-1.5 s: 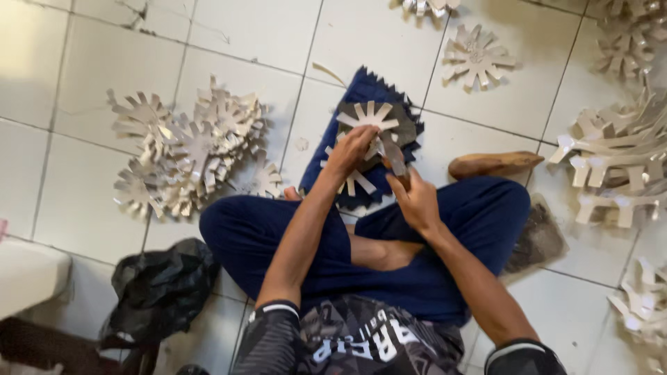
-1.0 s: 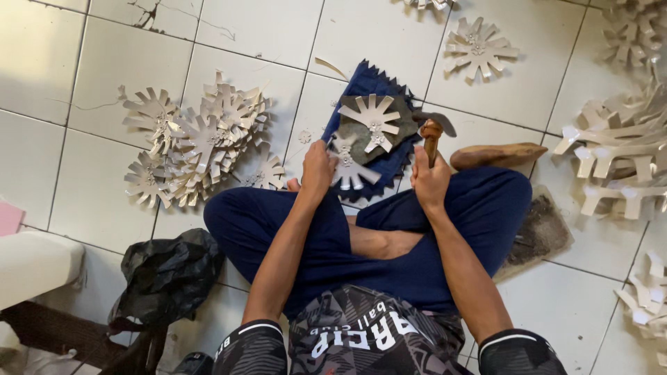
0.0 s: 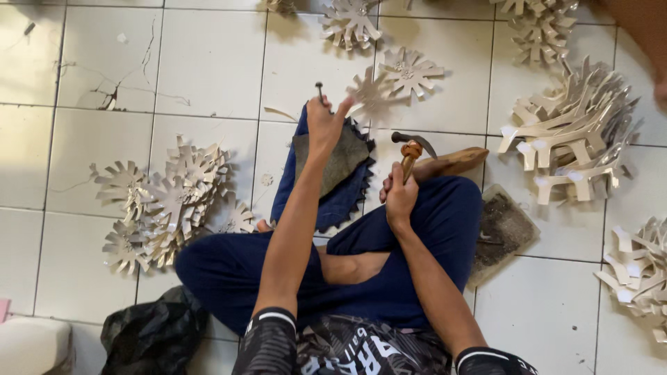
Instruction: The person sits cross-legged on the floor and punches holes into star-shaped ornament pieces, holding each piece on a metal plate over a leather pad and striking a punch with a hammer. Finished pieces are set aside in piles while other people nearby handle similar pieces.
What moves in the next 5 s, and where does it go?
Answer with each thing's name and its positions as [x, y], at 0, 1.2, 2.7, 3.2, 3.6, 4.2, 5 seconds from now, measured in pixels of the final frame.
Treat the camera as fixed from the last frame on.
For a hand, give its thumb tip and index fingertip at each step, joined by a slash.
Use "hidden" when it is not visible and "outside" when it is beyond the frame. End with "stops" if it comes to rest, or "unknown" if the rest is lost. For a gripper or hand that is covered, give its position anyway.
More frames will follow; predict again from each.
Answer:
hammer with wooden handle: [410, 156] [354, 169] [372, 157] [414, 163] [354, 130] [342, 146] [347, 138]
thin metal punch: [320, 93] hidden [276, 178] [275, 183] [275, 187] [288, 190] [289, 185]
cream star-shaped piece: hidden [239, 205] [329, 184] [361, 170] [322, 159] [319, 160] [317, 162]
cream star-shaped piece: hidden hidden [324, 180] [322, 168] [299, 188] [301, 197] [304, 187]
left hand: [350, 96]/[329, 99] [236, 183]/[230, 185] [298, 177]/[292, 177] [307, 158]/[302, 157] [293, 188]/[283, 193] [297, 193]/[287, 200] [303, 186]/[293, 194]
right hand: [398, 162]/[391, 176] [351, 183]/[360, 179] [349, 171]/[360, 170] [384, 163]/[397, 164] [336, 142]/[350, 139] [331, 165]/[348, 153] [333, 147]/[353, 139]

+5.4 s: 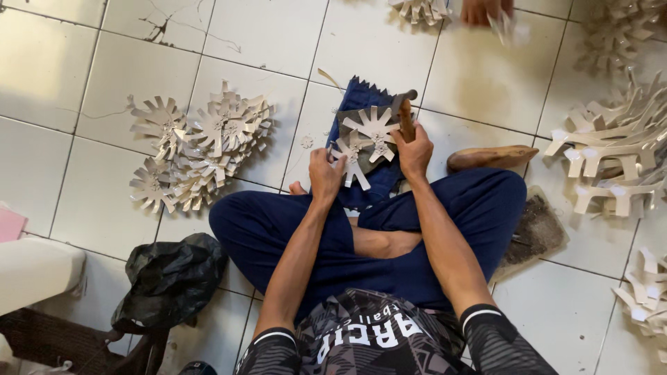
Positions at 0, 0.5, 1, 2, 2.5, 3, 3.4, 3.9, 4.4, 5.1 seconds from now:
hammer with wooden handle: [405, 115] [410, 109] [422, 118] [405, 146] [392, 152] [372, 159] [408, 169] [409, 172] [399, 167] [401, 135]
thin metal punch: [329, 152] [326, 154] [315, 142] [336, 138] [351, 142] [344, 144] [339, 145] [353, 151] [348, 148] [336, 142]
left hand: [345, 155]/[330, 161] [344, 159]/[329, 165] [323, 145]/[322, 145] [343, 142]/[343, 136] [352, 146]/[352, 140] [352, 151]/[356, 142] [343, 152]/[347, 145] [349, 161]/[355, 151] [349, 152]/[352, 147] [336, 150]/[338, 144]
right hand: [389, 124]/[408, 115] [393, 119]/[404, 122] [405, 125]/[412, 132] [392, 156]/[395, 161] [382, 163]/[387, 171] [374, 181]/[381, 178] [397, 183]/[401, 194] [398, 194]/[400, 195] [387, 182]/[396, 185] [387, 147]/[395, 145]

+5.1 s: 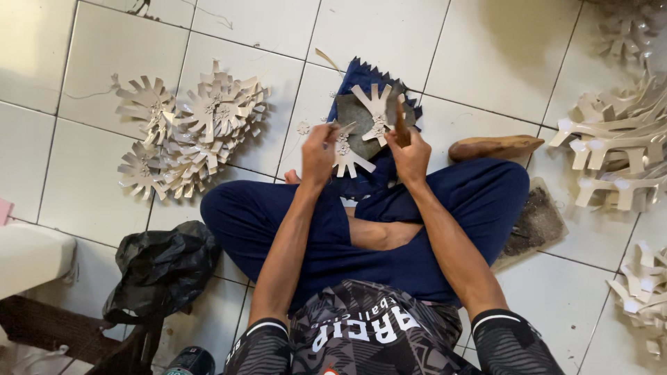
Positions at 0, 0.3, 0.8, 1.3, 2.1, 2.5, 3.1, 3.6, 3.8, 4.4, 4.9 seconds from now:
hammer with wooden handle: [401, 121] [421, 141] [442, 149] [421, 157] [486, 156] [428, 140] [440, 130] [445, 128] [458, 128] [469, 140] [502, 168]
thin metal punch: [333, 127] [371, 121] [381, 126] [374, 117] [382, 115] [372, 104] [335, 102] [366, 186] [382, 230] [347, 252] [309, 187]
cream star-shaped piece: [375, 111] [378, 109] [379, 110] [379, 111] [379, 111] [380, 111] [379, 111] [392, 118] [392, 154] [380, 163] [442, 92]
cream star-shaped piece: [347, 151] [344, 152] [344, 152] [344, 152] [344, 152] [344, 152] [361, 142] [384, 122] [379, 165] [376, 173] [435, 101]
left hand: [334, 135]/[335, 130] [371, 129]/[375, 122] [372, 136]/[381, 126] [372, 125]/[375, 117] [375, 122]/[381, 110] [374, 106]/[373, 102] [353, 111]/[341, 114] [372, 127]/[371, 115] [381, 204]/[375, 203] [360, 208]/[352, 208] [413, 70]/[402, 92]
right hand: [386, 133]/[395, 131] [406, 150]/[409, 163] [431, 171]/[424, 178] [410, 172]/[411, 188] [458, 181]/[445, 168] [420, 153]/[416, 169] [433, 142]/[423, 160] [427, 141]/[418, 147] [425, 151]/[426, 149] [427, 164]/[427, 161] [469, 171]/[463, 178]

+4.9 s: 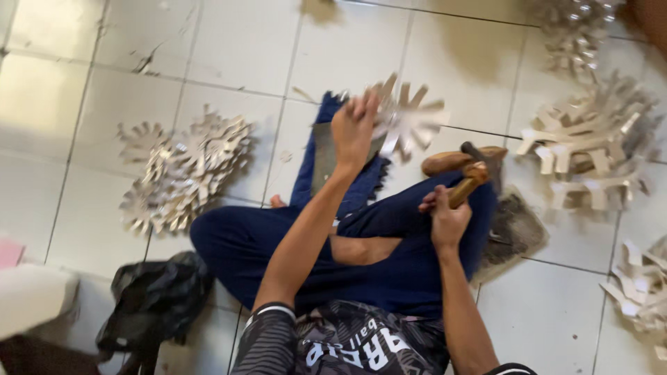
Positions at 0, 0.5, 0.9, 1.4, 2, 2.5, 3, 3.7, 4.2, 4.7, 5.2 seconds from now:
hammer with wooden handle: [470, 180] [410, 166] [317, 153] [242, 123] [228, 122] [221, 122] [383, 95] [383, 120] [377, 127] [377, 124] [377, 118]
thin metal punch: [289, 212] [270, 177] [171, 165] [172, 161] [151, 186] [173, 187] [262, 158] [301, 164] [300, 171] stops
cream star-shaped piece: [406, 117] [435, 96] stops
cream star-shaped piece: [400, 125] [432, 114] stops
cream star-shaped piece: hidden hidden [205, 141] [203, 143] [207, 138] [209, 137] [334, 128] [354, 143] [348, 150] stops
cream star-shaped piece: hidden hidden hidden [180, 171] [159, 162] [176, 161] [272, 127] [325, 163] [323, 169] stops
left hand: [372, 100]/[365, 119] [281, 177]/[279, 191] [181, 162]/[178, 168] [188, 158]/[187, 168] [164, 175]/[163, 179] [186, 173]/[186, 178] [278, 151]/[277, 152] [313, 164]/[302, 168] [317, 177]/[302, 182] [312, 173]/[300, 182] [311, 176]/[300, 183]
right hand: [440, 186]/[436, 193] [388, 181]/[395, 188] [303, 178]/[310, 181] [237, 148]/[248, 141] [230, 140]/[241, 129] [226, 135]/[234, 129] [361, 112]/[372, 115] [368, 134]/[378, 128] [363, 140]/[375, 136] [365, 137]/[377, 138] [362, 132]/[374, 132]

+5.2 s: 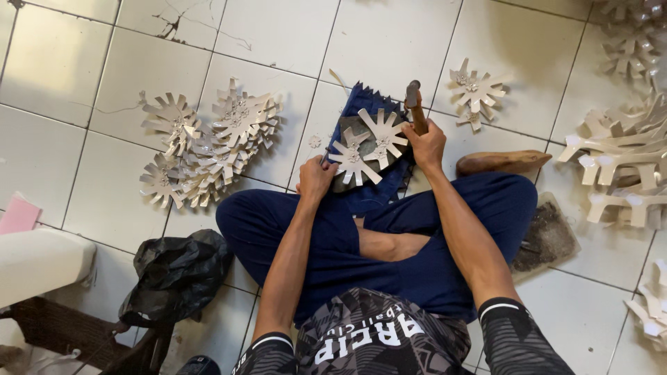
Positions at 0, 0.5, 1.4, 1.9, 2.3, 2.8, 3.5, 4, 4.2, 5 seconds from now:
hammer with wooden handle: [416, 107] [433, 122] [410, 131] [405, 135] [405, 133] [406, 133] [413, 130] [417, 130] [418, 131] [424, 130]
thin metal punch: [324, 157] [325, 141] [328, 144] [328, 143] [328, 143] [329, 142] [314, 136] [316, 134] [316, 142] [304, 136]
left hand: [337, 162]/[325, 168] [331, 143]/[332, 143] [340, 144]/[332, 147] [338, 143]/[332, 146] [339, 143]/[330, 149] [339, 143]/[331, 149] [317, 135]/[321, 138] [322, 133]/[321, 132] [319, 138]/[315, 143] [311, 137]/[305, 137]
right hand: [399, 122]/[411, 122] [415, 133]/[421, 137] [396, 147]/[410, 143] [393, 149]/[405, 143] [394, 149]/[404, 144] [395, 148]/[407, 143] [398, 145]/[410, 144] [399, 143]/[413, 144] [400, 143]/[413, 145] [407, 142]/[416, 147]

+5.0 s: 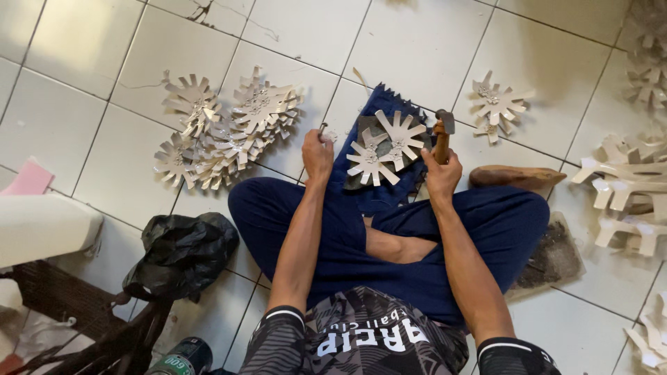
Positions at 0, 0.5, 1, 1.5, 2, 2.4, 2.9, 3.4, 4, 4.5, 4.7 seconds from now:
hammer with wooden handle: [442, 138] [441, 138] [443, 140] [444, 141] [443, 138] [434, 159] [423, 165] [414, 166] [404, 164] [412, 173] [408, 171]
thin metal punch: [322, 131] [327, 129] [347, 122] [355, 101] [328, 139] [353, 144] [364, 136] [370, 141] [372, 143] [369, 152] [366, 149]
left hand: [328, 133]/[322, 132] [333, 131]/[327, 133] [344, 122]/[344, 122] [353, 100]/[352, 97] [335, 143]/[334, 139] [358, 151]/[358, 143] [367, 142]/[369, 135] [371, 147]/[373, 140] [371, 152]/[378, 140] [367, 158]/[372, 152] [366, 154]/[369, 149]
right hand: [423, 148]/[432, 154] [423, 149]/[430, 155] [424, 150]/[432, 156] [426, 151]/[431, 158] [427, 145]/[429, 153] [417, 171]/[423, 176] [407, 176]/[412, 182] [404, 175]/[410, 184] [396, 182]/[406, 182] [403, 185]/[409, 193] [399, 186]/[405, 192]

